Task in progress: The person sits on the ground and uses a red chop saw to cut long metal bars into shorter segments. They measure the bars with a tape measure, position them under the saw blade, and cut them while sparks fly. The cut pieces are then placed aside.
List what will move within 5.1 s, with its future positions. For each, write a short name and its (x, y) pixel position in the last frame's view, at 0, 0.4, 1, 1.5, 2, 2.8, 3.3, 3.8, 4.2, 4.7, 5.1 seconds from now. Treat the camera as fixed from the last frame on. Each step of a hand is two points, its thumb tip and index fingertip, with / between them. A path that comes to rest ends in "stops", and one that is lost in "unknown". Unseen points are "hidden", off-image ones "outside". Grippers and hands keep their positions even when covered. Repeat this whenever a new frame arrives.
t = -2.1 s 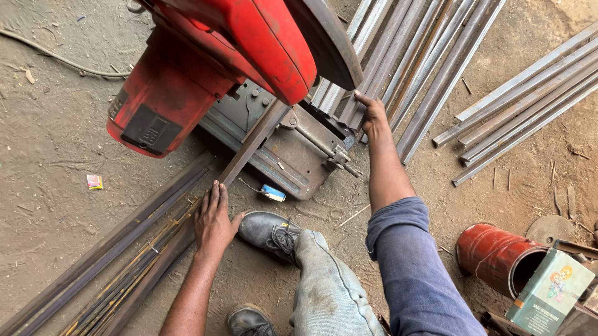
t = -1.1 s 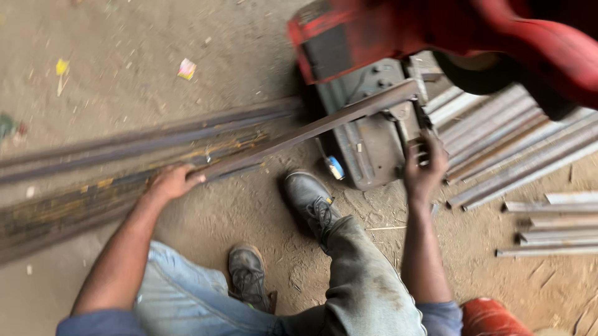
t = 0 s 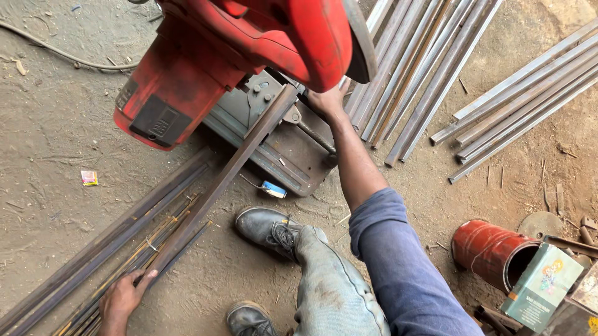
long rusty angle iron bar: (159, 263) (146, 268) (161, 253) (166, 248) (160, 256) (148, 269) (147, 269) (148, 273) (139, 285) (177, 241) (177, 241)
dark angle iron bar: (107, 238) (107, 238) (107, 238) (107, 238) (107, 238) (107, 238) (107, 238) (107, 238) (107, 238) (107, 238) (65, 266)
rust-streaked cut angle iron piece: (414, 61) (414, 61) (414, 61) (409, 82) (405, 82) (402, 96) stops
left hand: (157, 269)/(144, 269) (157, 263)/(142, 263) (151, 270)/(141, 270) (152, 275)/(141, 274) (148, 278)/(137, 279) (143, 279)/(129, 278) (147, 278)/(132, 279) (154, 271)/(146, 270) (161, 269)/(147, 267) (168, 201)/(139, 185) (181, 198)/(169, 180)
right hand: (302, 78)/(314, 58) (343, 87)/(352, 65) (390, 131)/(398, 122) (367, 126)/(374, 134) (362, 111)/(375, 110) (345, 104)/(368, 100) (337, 70)/(346, 64) (334, 72)/(340, 70) (334, 61)/(339, 59) (336, 66)/(357, 43) (339, 67)/(364, 41)

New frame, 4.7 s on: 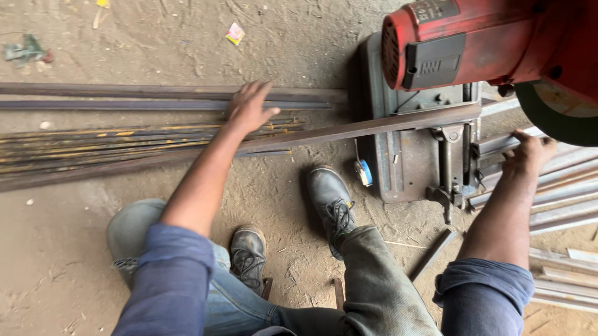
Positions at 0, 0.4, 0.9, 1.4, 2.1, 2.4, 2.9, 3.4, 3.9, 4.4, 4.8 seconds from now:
dark angle iron bar: (173, 91) (191, 102) (208, 106) (253, 98) (345, 140) stops
brown cut angle iron piece: (545, 138) (545, 138) (545, 138) (545, 138) (545, 138) (545, 138) (545, 138) (545, 138) (545, 138) (563, 138) (568, 127)
silver cut angle iron piece: (545, 132) (545, 132) (545, 132) (545, 132) (545, 132) (545, 132) (545, 132) (545, 132) (545, 132) (562, 132) (566, 120)
left hand: (279, 110)/(272, 78) (287, 116)/(291, 94) (285, 106)/(288, 99) (267, 87)/(271, 69) (272, 103)/(266, 74) (272, 103)/(267, 75) (270, 102)/(266, 76) (268, 102)/(262, 77) (269, 103)/(263, 77) (274, 105)/(267, 77) (275, 104)/(268, 77)
right hand: (516, 128)/(554, 125) (517, 131)/(564, 129) (518, 127)/(529, 125) (506, 131)/(531, 137) (490, 128)/(527, 130) (488, 126)/(526, 128) (487, 126)/(524, 128) (487, 126)/(523, 128) (487, 126)/(523, 129) (479, 128)/(532, 138) (514, 133)/(491, 134)

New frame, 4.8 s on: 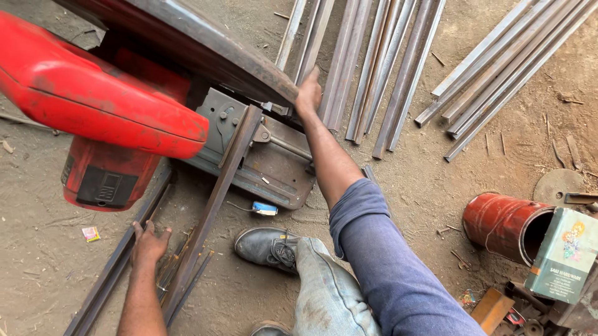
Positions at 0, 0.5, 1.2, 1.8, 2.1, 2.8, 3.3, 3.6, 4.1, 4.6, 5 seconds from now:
brown cut angle iron piece: (318, 33) (313, 56) stops
silver cut angle iron piece: (309, 33) (301, 50) stops
pair of purplish-grey angle iron pieces: (347, 56) (346, 60) (337, 60) (337, 65) (337, 65) (333, 68) (344, 70) (344, 65) (343, 64) (342, 55) (342, 55)
rust-streaked cut angle iron piece: (376, 61) (376, 61) (376, 61) (366, 57) (365, 69) (362, 63) stops
right hand: (310, 65)/(306, 78) (327, 97)/(353, 85) (327, 91)/(342, 91) (358, 105)/(365, 95) (352, 97)/(361, 95) (321, 96)/(326, 90) (364, 92)/(350, 95) (324, 103)/(354, 86) (324, 105)/(354, 85) (310, 117)/(286, 91) (310, 114)/(286, 89)

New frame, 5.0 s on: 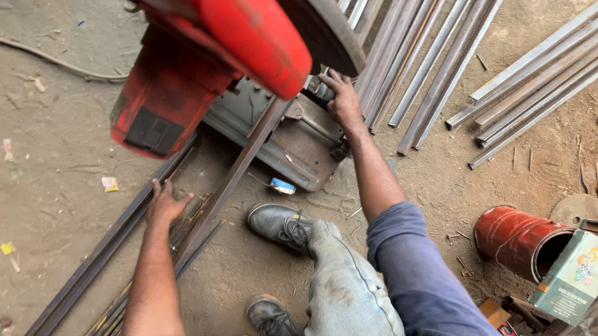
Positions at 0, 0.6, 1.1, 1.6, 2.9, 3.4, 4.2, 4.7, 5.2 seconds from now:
long rusty angle iron bar: (187, 247) (187, 247) (192, 232) (187, 243) (192, 240) (209, 208) (242, 168) stops
blue and white tape measure: (283, 186) (283, 186) (283, 186) (283, 186) (279, 181) (274, 188) (267, 201) (225, 248) (241, 205)
left hand: (195, 190)/(168, 177) (231, 245)/(200, 226) (214, 238)/(188, 224) (178, 256)/(168, 256) (196, 243)/(182, 241) (238, 175)/(231, 182) (207, 218)/(161, 253) (208, 202)/(223, 186) (271, 184)/(242, 152)

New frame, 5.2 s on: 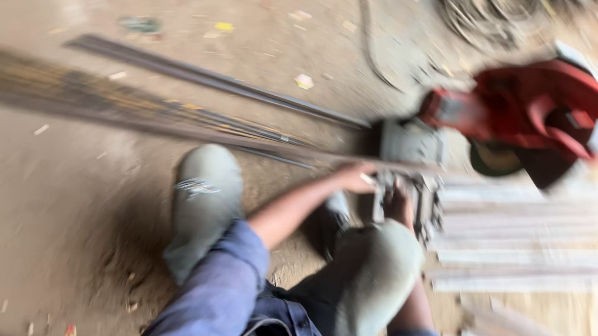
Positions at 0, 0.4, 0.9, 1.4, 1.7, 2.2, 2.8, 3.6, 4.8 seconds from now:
blue and white tape measure: (366, 178) (268, 135) (315, 159) (389, 186) (391, 186) (359, 171) (353, 173) (326, 170) (321, 172)
left hand: (384, 192)/(389, 166) (261, 143)/(266, 125) (305, 165)/(299, 158) (399, 193)/(385, 189) (404, 194)/(389, 191) (365, 176)/(359, 170) (359, 177)/(353, 172) (332, 176)/(328, 170) (327, 176)/(322, 170)
right hand: (400, 181)/(395, 180) (540, 246)/(524, 254) (493, 214)/(489, 211) (479, 202)/(481, 202) (483, 200)/(484, 202) (424, 218)/(434, 210) (376, 197)/(376, 197) (350, 183)/(353, 180) (355, 200)/(355, 199)

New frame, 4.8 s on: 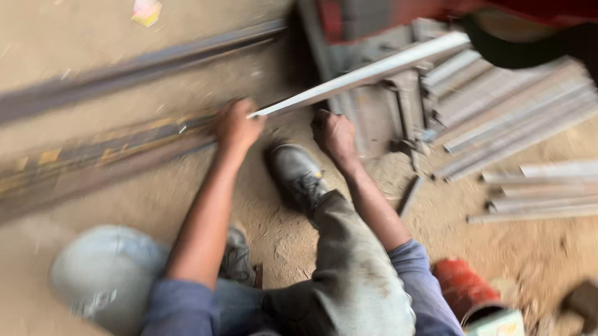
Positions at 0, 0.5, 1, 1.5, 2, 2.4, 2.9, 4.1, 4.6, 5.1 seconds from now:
blue and white tape measure: (250, 116) (237, 114) (251, 134) (266, 138) (257, 140) (254, 149) (240, 177) (296, 159) (284, 165) (298, 159)
brown cut angle iron piece: (462, 79) (462, 79) (462, 79) (462, 79) (568, 35) (542, 56) (452, 83) (431, 78) (420, 86) (423, 88)
left hand: (263, 116)/(251, 112) (252, 113)/(241, 106) (266, 131)/(257, 128) (279, 135)/(269, 131) (273, 134)/(264, 131) (271, 144)/(259, 140) (256, 173)/(244, 168) (310, 154)/(299, 154) (295, 164)/(284, 167) (310, 157)/(299, 160)
right hand: (314, 122)/(315, 121) (416, 104)/(418, 99) (457, 54)/(454, 55) (475, 32)/(468, 38) (480, 34)/(463, 39) (488, 84)/(482, 78) (350, 151)/(349, 154) (327, 145)/(322, 140) (330, 147)/(325, 143) (331, 148)/(326, 144)

